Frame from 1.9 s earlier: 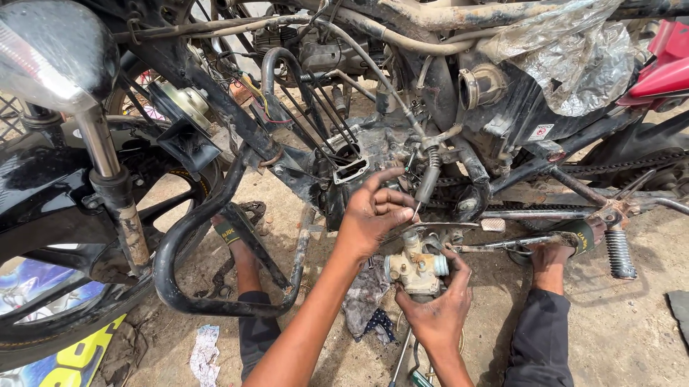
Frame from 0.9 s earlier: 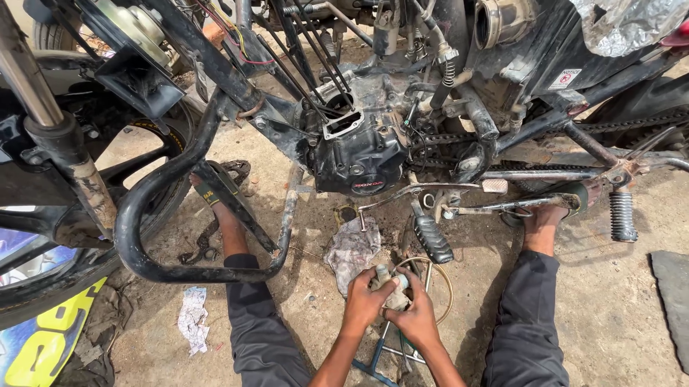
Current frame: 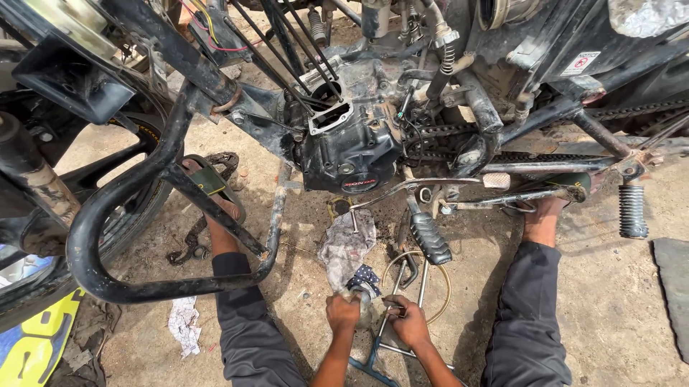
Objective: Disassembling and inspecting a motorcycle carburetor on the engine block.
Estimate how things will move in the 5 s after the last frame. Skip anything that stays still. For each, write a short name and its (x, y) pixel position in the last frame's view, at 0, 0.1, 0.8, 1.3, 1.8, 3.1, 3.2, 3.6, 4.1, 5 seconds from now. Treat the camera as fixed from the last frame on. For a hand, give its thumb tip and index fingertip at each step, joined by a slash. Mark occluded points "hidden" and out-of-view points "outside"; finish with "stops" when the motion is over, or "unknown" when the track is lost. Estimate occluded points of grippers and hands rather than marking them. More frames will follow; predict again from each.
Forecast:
metal carburetor: (366, 309) (344, 303) hidden hidden hidden hidden hidden hidden (343, 297) (343, 297)
grey rubber mat: (674, 290) (674, 290) (674, 290) outside outside outside outside outside outside (581, 304)
blue-handled T wrench: (382, 328) (382, 328) (382, 328) (382, 328) (382, 328) (382, 328) (382, 328) (382, 328) (382, 328) (400, 307)
left hand: (357, 295)/(344, 297) (354, 302)/(333, 297) (613, 308)/(590, 280) (638, 306)/(607, 287) (619, 298)/(605, 290) outside outside outside/(653, 374) (661, 379)/(606, 341) (418, 309)/(397, 285)
right hand: (392, 319)/(385, 298) (398, 310)/(397, 293) (611, 329)/(610, 323) (643, 304)/(673, 355) (684, 320)/(688, 325) outside outside outside outside (621, 349)/(667, 371)

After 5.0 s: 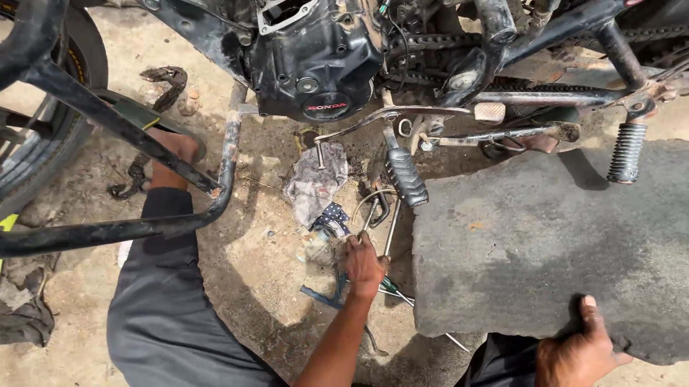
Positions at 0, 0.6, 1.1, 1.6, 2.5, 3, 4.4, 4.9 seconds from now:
metal carburetor: (321, 247) (321, 247) (321, 247) (321, 247) (245, 225) (234, 234) (295, 218) (298, 216)
grey rubber mat: (554, 249) (547, 252) (539, 238) (519, 236) (441, 241) (313, 225) stops
green-handled screwdriver: (404, 297) (404, 297) (409, 308) (409, 365) hidden hidden (414, 353) (414, 353)
blue-handled T wrench: (350, 263) (359, 269) (357, 292) (358, 358) (364, 345) stops
steel T socket wrench: (389, 242) (374, 252) (380, 286) (396, 337) (418, 319) stops
looped tan tube: (379, 215) (379, 215) (376, 222) (420, 350) (407, 328) (400, 317) stops
thin grey drain hose: (368, 331) (368, 331) (368, 331) (368, 331) (266, 280) (257, 305) (285, 301) (289, 268)
left hand: (385, 258)/(363, 235) (375, 259)/(365, 251) (379, 281)/(380, 269) (375, 342)/(362, 335) (263, 243)/(231, 208) (251, 254)/(223, 221) (293, 241)/(271, 202) (341, 289)/(348, 272)
right hand: (591, 296)/(637, 315) (599, 310)/(596, 299) (601, 306)/(614, 318) (558, 283)/(600, 323) (430, 295)/(423, 290) (292, 306)/(290, 321) (352, 334)/(344, 329) (417, 336)/(413, 323)

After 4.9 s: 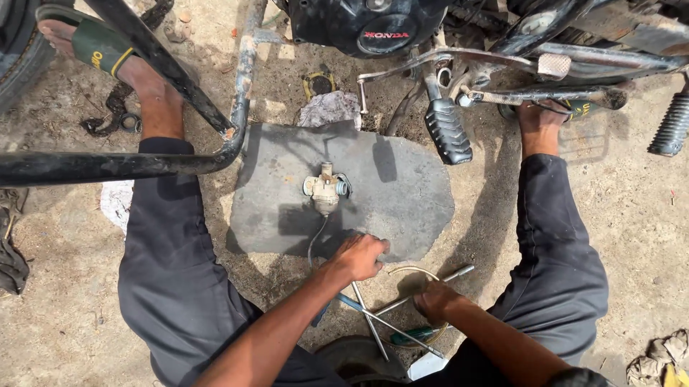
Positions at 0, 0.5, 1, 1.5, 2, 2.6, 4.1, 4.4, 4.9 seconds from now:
metal carburetor: (325, 189) (325, 189) (336, 191) (336, 184) (321, 204) (342, 215) (331, 200) (329, 196) (333, 202)
green-handled screwdriver: (428, 331) (426, 323) (439, 279) (478, 246) (388, 246) hidden (323, 302) (343, 285) (451, 273)
thin grey drain hose: (313, 241) (313, 241) (309, 284) (338, 272) (365, 260) (367, 315) (433, 210) (428, 221) (428, 221)
left hand: (376, 266)/(382, 250) (379, 262)/(387, 247) (332, 186)/(336, 184) (342, 173)/(326, 169) (301, 183)/(316, 182) (323, 194)/(341, 200) (298, 174)/(328, 177) (300, 172)/(322, 176) (310, 174)/(328, 180)
right hand: (431, 317)/(426, 304) (427, 339)/(417, 322) (457, 292)/(445, 271) (498, 261)/(507, 255) (387, 220)/(385, 221) (343, 242)/(341, 247) (419, 209)/(425, 186) (322, 315)/(308, 295) (463, 276)/(472, 255)

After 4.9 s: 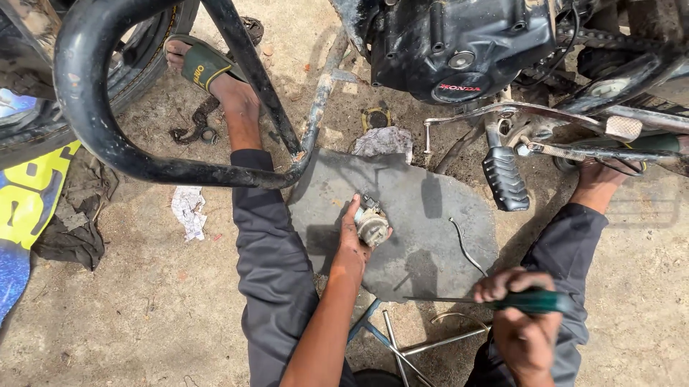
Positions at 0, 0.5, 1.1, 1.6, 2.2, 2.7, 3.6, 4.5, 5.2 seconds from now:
metal carburetor: (371, 225) (384, 237) (398, 237) (399, 235) (401, 233) (396, 237) (394, 235) (391, 229) (389, 232)
green-handled screwdriver: (497, 301) (586, 329) (547, 284) (536, 277) (543, 279) (525, 296) (491, 240) (487, 264) (544, 259)
left hand: (356, 195)/(370, 203) (361, 209)/(378, 217) (375, 210)/(388, 217) (365, 212)/(388, 218) (380, 211)/(393, 215) (368, 219)/(390, 217) (366, 220)/(385, 221) (375, 212)/(389, 219) (375, 215)/(391, 213)
right hand: (505, 309)/(515, 290) (682, 341)/(635, 340) (634, 292)/(595, 296) (623, 281)/(588, 287) (657, 311)/(610, 302) (679, 338)/(609, 324) (517, 258)/(519, 222) (442, 259)/(453, 252) (492, 250)/(502, 245)

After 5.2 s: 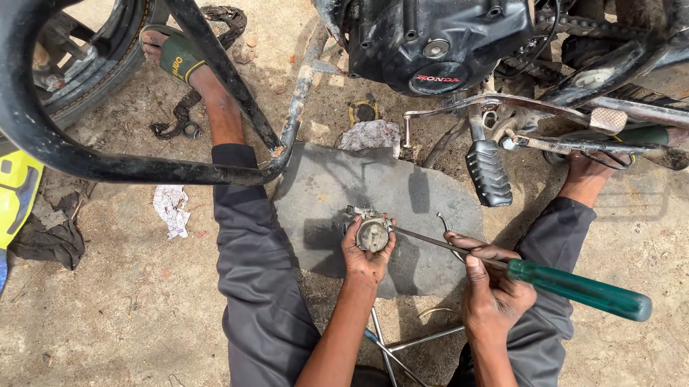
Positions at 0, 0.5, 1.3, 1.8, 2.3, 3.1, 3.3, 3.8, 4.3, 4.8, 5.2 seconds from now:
green-handled screwdriver: (514, 269) (506, 265) (488, 258) (488, 281) (487, 249) (450, 251) (437, 237) (366, 202) (455, 229) (446, 230) (447, 232)
right hand: (468, 255)/(478, 250) (462, 252)/(470, 248) (489, 282)/(513, 215) (616, 325)/(544, 308) (412, 231)/(418, 227) (407, 238)/(403, 227) (401, 238)/(398, 221) (374, 222)/(385, 204) (408, 228)/(413, 223) stops

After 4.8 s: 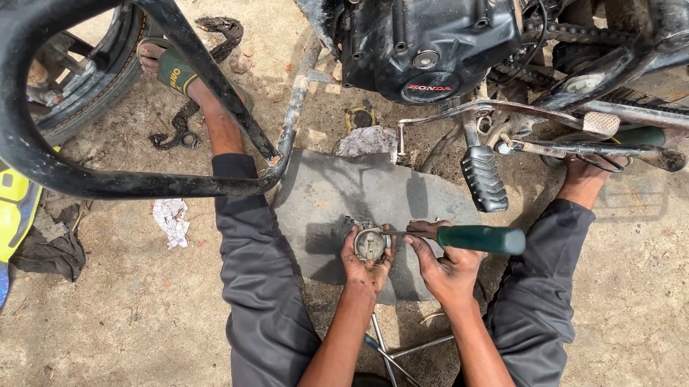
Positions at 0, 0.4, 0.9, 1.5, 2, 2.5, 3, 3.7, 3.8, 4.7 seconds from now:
green-handled screwdriver: (445, 235) (446, 238) (447, 233) (444, 239) (445, 231) (457, 222) (456, 225) (473, 245) (472, 244) (471, 237)
right hand: (409, 236)/(412, 228) (408, 238)/(413, 228) (410, 237)/(411, 226) (404, 240)/(408, 229) (411, 238)/(413, 230) (417, 233)/(417, 222) (414, 234)/(418, 224) (419, 246)/(425, 235) stops

